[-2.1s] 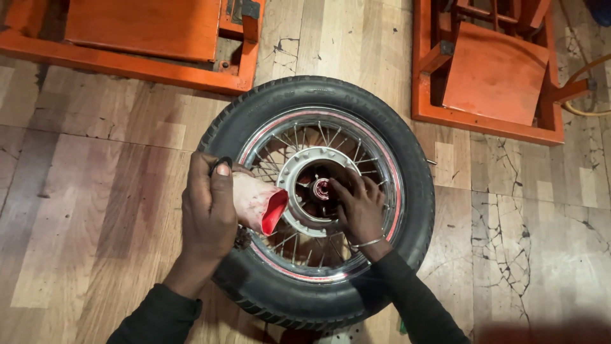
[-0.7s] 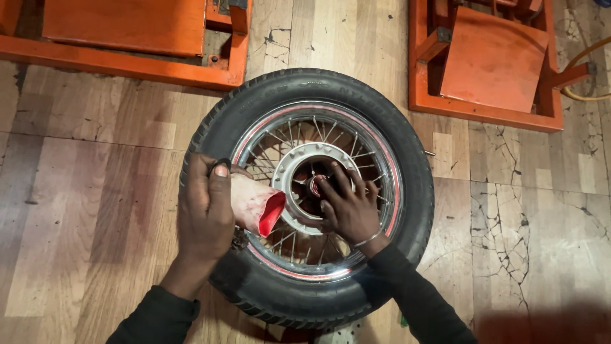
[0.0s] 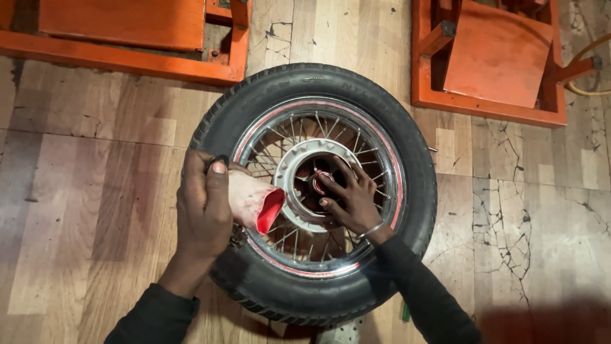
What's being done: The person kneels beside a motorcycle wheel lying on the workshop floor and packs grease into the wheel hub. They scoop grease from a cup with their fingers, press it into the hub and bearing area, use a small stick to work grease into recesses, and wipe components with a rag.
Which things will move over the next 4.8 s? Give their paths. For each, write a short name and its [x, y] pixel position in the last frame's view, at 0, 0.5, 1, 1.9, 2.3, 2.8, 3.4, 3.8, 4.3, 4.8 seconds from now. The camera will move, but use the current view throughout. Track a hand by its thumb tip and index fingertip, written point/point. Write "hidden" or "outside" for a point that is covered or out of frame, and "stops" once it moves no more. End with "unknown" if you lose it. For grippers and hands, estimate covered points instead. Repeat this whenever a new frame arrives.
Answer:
white cup of red grease: [254, 202] [256, 204] [244, 199] [246, 203] [244, 203] [250, 202] [251, 206] [246, 199] [146, 240] [152, 251]
dark dirty rag: [238, 236] [239, 239] [231, 238] [231, 242] [231, 241] [242, 241] [184, 254] [157, 260] [132, 266] [234, 253]
small black bearing seal ring: [220, 161] [225, 164] [216, 162] [217, 164] [217, 165] [214, 167] [210, 169] hidden hidden hidden
left hand: [217, 163]/[224, 166] [222, 165]/[228, 169] [212, 162]/[230, 153] [212, 164]/[229, 167] [211, 164]/[227, 166] [212, 169]/[217, 168] [211, 173]/[217, 175] [206, 163]/[213, 167] [132, 223]/[136, 228] [226, 219]/[235, 207]
right hand: [322, 204]/[320, 178] [338, 205]/[335, 198] [351, 205]/[337, 189] [332, 204]/[327, 182] [315, 219]/[322, 194] [344, 251]/[325, 217] [264, 329]/[274, 240] [268, 290]/[273, 248] [374, 217]/[324, 206] [305, 264]/[271, 235]

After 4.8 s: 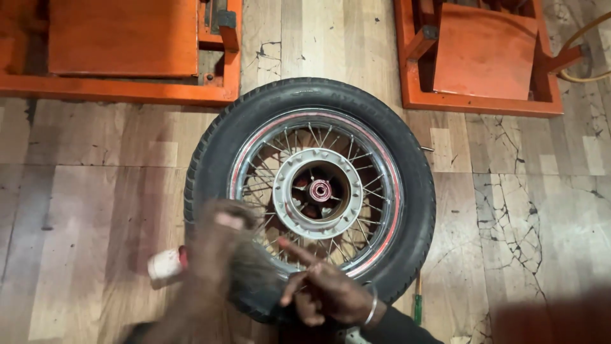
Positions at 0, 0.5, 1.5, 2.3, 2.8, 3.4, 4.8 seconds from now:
screwdriver with green handle and yellow shaft: [418, 294] [418, 294] [418, 294] [418, 294] [418, 294] [418, 294] [371, 225]
dark dirty rag: [248, 260] [306, 289] [295, 214] hidden hidden hidden hidden
left hand: [238, 229]/[246, 217] [297, 250]/[301, 249] [303, 223]/[293, 201] [303, 233]/[312, 197] [301, 224]/[314, 195] [315, 221]/[320, 195] [325, 219]/[323, 198]
right hand: [315, 264]/[282, 240] [291, 306]/[291, 288] [331, 203]/[333, 196] [327, 212]/[326, 193] [361, 219]/[361, 191] [442, 299]/[450, 288] [394, 251]/[374, 220]

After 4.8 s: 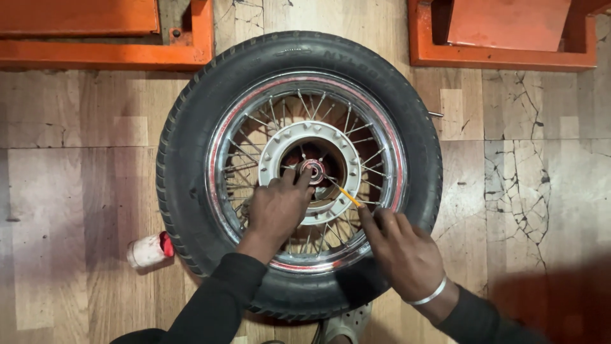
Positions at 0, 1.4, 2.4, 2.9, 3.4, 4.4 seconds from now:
right hand: [384, 237]/[365, 203] [381, 230]/[368, 208] [389, 238]/[364, 205] [378, 239]/[358, 206] [376, 237]/[358, 206] [373, 235]/[359, 218]

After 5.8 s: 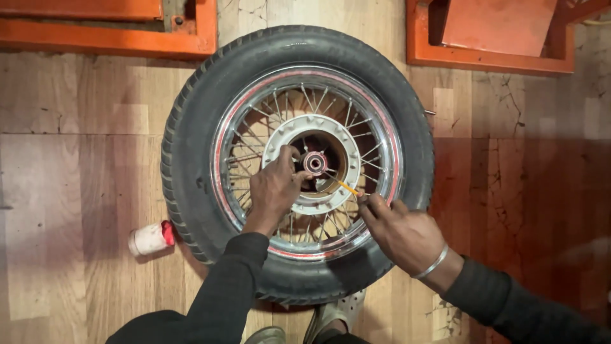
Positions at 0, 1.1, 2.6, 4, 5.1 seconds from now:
white cup of red grease: [152, 239] [152, 239] [134, 228] hidden hidden
screwdriver with green handle and yellow shaft: [359, 195] [402, 272] [411, 342] stops
dark dirty rag: [294, 169] [273, 173] hidden hidden [315, 139]
left hand: [309, 173]/[293, 153] [286, 173]/[276, 157] [148, 241]/[128, 210] unknown
right hand: [381, 224]/[365, 201] [396, 277]/[403, 267] [337, 200]/[279, 199] [295, 254]/[286, 225] [319, 162]/[318, 135]

